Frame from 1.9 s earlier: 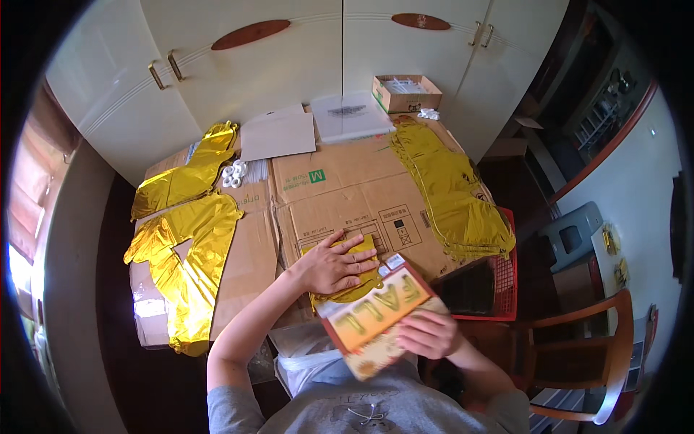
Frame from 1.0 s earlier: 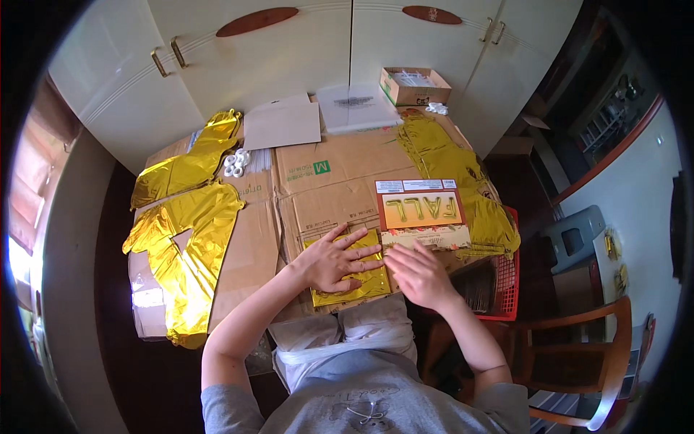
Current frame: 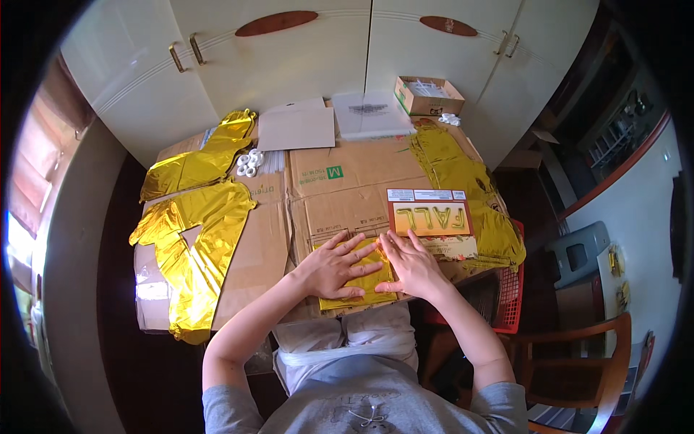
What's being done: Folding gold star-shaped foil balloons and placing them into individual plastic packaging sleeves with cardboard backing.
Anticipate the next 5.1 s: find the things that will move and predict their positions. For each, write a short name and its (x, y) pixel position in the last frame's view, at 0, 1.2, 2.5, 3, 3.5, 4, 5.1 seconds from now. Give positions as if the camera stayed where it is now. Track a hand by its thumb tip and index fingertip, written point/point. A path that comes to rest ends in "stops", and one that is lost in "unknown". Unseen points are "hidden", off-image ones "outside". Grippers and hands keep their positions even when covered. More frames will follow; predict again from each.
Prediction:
FALL printed backing card: (432, 224) (432, 224) (432, 224) (432, 224) (432, 224) (432, 224) (351, 287)
folded gold foil balloon: (356, 275) (353, 279) (349, 281) (347, 281) (347, 283) (351, 302) (344, 297)
left hand: (364, 294)/(381, 263) (359, 316)/(367, 283) (350, 322)/(341, 266) (339, 347)/(348, 297) (345, 321)/(348, 290) (340, 322)/(348, 301) (320, 304)/(338, 297)
right hand: (377, 289)/(384, 236) (374, 301)/(373, 267) (353, 297)/(351, 254) (352, 300)/(352, 253) (351, 316)/(350, 260) (409, 303)/(413, 242) (374, 284)/(369, 268)

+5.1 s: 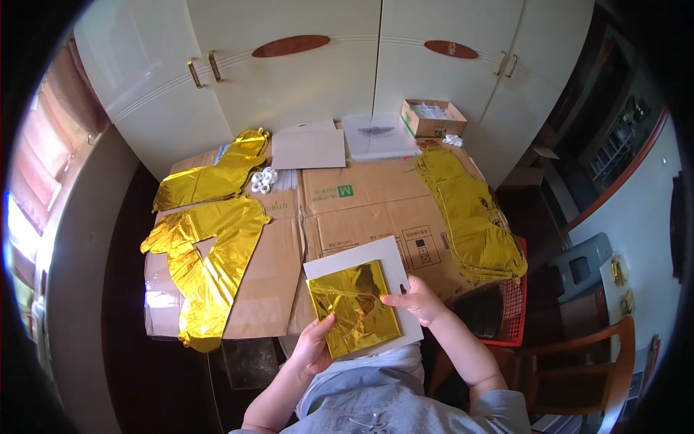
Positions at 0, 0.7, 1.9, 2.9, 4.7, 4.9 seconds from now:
FALL printed backing card: (361, 298) (358, 301) (313, 267) (319, 287) (341, 311) (340, 312)
folded gold foil balloon: (355, 308) (352, 307) (306, 286) (312, 303) (336, 319) (334, 318)
clear plastic sleeve with warning text: (378, 137) (378, 137) (378, 137) (382, 137) (387, 248) (388, 248)
left hand: (331, 314)/(348, 308) (325, 324)/(330, 313) (292, 305)/(293, 302) (295, 320)/(294, 311) (319, 340)/(318, 332) (318, 339)/(318, 331)
right hand: (384, 295)/(378, 281) (378, 294)/(371, 276) (430, 135)/(434, 138) (390, 162)/(389, 160) (369, 275)/(376, 273) (369, 276)/(375, 274)

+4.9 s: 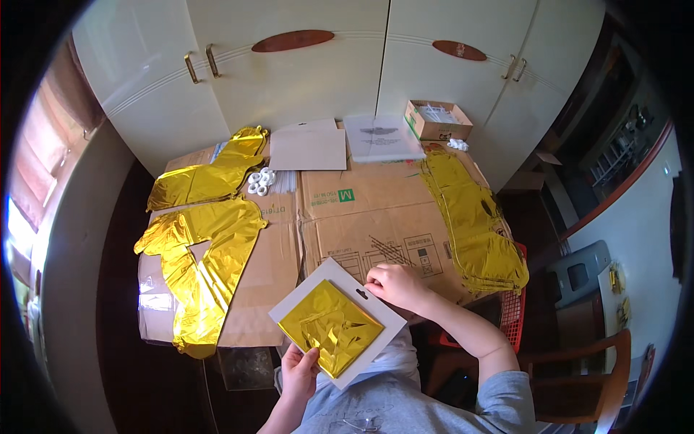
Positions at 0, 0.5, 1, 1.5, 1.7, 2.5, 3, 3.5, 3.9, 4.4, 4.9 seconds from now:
FALL printed backing card: (337, 322) (340, 318) (334, 323) (335, 321) (337, 319) (340, 305) (343, 299) (341, 303) (341, 299) (338, 292) (337, 290)
folded gold foil balloon: (331, 328) (337, 324) (333, 330) (333, 329) (332, 327) (338, 314) (342, 307) (342, 312) (342, 306) (339, 300) (339, 298)
clear plastic sleeve with warning text: (388, 257) (382, 260) (373, 264) (369, 271) (357, 278) (342, 301) (343, 301) (342, 306) (341, 302) (338, 296) (337, 294)
left hand: (314, 349)/(314, 340) (326, 346)/(325, 338) (325, 354)/(323, 344) (329, 352)/(327, 343) (329, 350)/(327, 340) (333, 350)/(338, 345) (338, 346)/(344, 347) (332, 351)/(337, 353) (331, 348)/(336, 350) (326, 355)/(332, 350) (316, 351)/(317, 331)
right hand: (367, 286)/(374, 283) (363, 290)/(369, 290) (362, 299)/(363, 299) (358, 307)/(362, 306) (355, 316)/(356, 316) (343, 341)/(342, 337) (347, 345)/(344, 330) (342, 351)/(335, 331) (342, 342)/(337, 324) (344, 338)/(343, 315) (346, 338)/(344, 317)

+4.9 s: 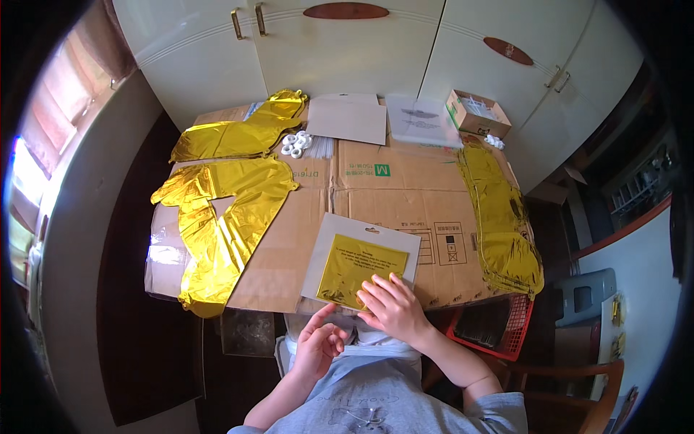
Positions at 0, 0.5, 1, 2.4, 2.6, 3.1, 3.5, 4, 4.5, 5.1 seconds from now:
FALL printed backing card: (361, 264) (361, 264) (371, 249) (372, 242) (369, 247) stops
folded gold foil balloon: (361, 272) (361, 271) (371, 255) (372, 247) (369, 252) stops
clear plastic sleeve with warning text: (360, 268) (360, 268) (370, 255) (373, 248) (369, 252) stops
left hand: (329, 324)/(332, 304) (339, 317)/(347, 304) (304, 242)/(309, 241) (373, 309)/(359, 276) (387, 310)/(368, 272) (339, 316)/(337, 300) (298, 179)/(298, 176) (303, 171)/(293, 168) (297, 319)/(292, 317) (308, 315)/(301, 312)
right hand: (362, 314)/(363, 293) (363, 311)/(364, 291) (389, 281)/(384, 271) (383, 276)/(381, 267) (380, 284)/(377, 273) (372, 302)/(365, 285) (368, 306)/(362, 287) (368, 305)/(363, 288) (362, 306)/(356, 284) (352, 287)/(347, 271)

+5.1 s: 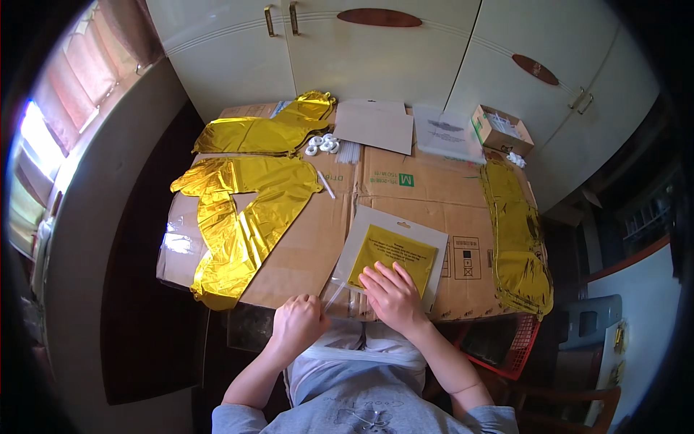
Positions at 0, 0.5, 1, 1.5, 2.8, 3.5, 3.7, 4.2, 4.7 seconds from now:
FALL printed backing card: (390, 257) (391, 257) (394, 261) (401, 260) (405, 268) (405, 268) (405, 268) (405, 270) (401, 277)
folded gold foil balloon: (391, 264) (391, 264) (395, 267) (405, 268) (407, 275) (407, 275) (407, 275) (407, 277) (405, 286)
clear plastic sleeve with warning text: (388, 261) (390, 261) (394, 264) (401, 264) (403, 269) (404, 273) (405, 274) (404, 273) (400, 279)
white plastic straw: (335, 295) (345, 276) (355, 275) (364, 278) (367, 283) (367, 283) (367, 283) (367, 284) (365, 296)
left hand: (321, 317)/(314, 314) (334, 290)/(325, 291) (343, 300)/(342, 290) (351, 304)/(356, 291) (351, 321)/(360, 299) (361, 337)/(367, 316) (360, 335)/(366, 313) (349, 327)/(356, 308) (349, 325)/(359, 318)
right hand: (367, 293)/(363, 277) (366, 292)/(362, 279) (375, 299)/(369, 285) (380, 312)/(377, 298) (450, 325)/(447, 326) (455, 324)/(462, 310) (450, 322)/(456, 307) (443, 330)/(447, 306) (440, 327)/(446, 313)

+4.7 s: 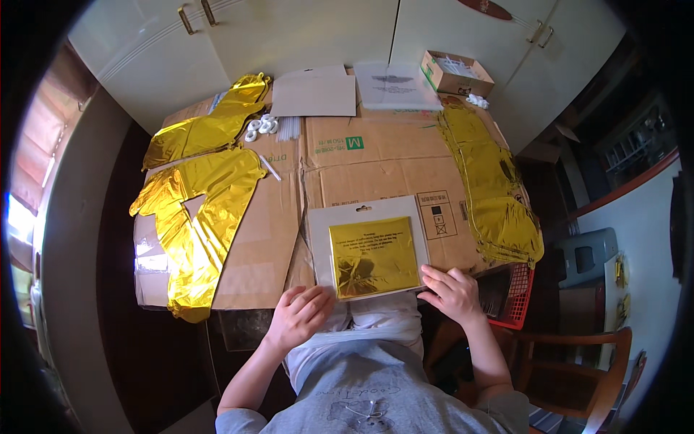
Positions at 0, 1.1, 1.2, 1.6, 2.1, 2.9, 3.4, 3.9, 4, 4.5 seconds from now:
FALL printed backing card: (368, 248) (368, 248) (368, 248) (368, 247) (368, 245) (368, 245) (368, 247) (376, 250) (385, 252) (366, 248)
clear plastic sleeve with warning text: (368, 251) (368, 250) (368, 250) (368, 247) (368, 246) (368, 245) (368, 247) (376, 250) (385, 252) (366, 248)
left hand: (325, 310)/(332, 300) (325, 295)/(322, 300) (324, 295)/(322, 299) (320, 298)/(322, 293) (353, 314)/(358, 288) (340, 304)/(335, 297) (325, 289)/(315, 256) (326, 280)/(282, 236) (327, 279)/(287, 237) (336, 269)/(335, 257)
right hand: (423, 293)/(426, 279) (422, 280)/(428, 284) (423, 279)/(429, 283) (429, 280)/(423, 271) (423, 292)/(412, 274) (430, 289)/(421, 271) (425, 278)/(431, 255) (421, 280)/(434, 252) (423, 272)/(440, 239) (402, 259)/(411, 244)

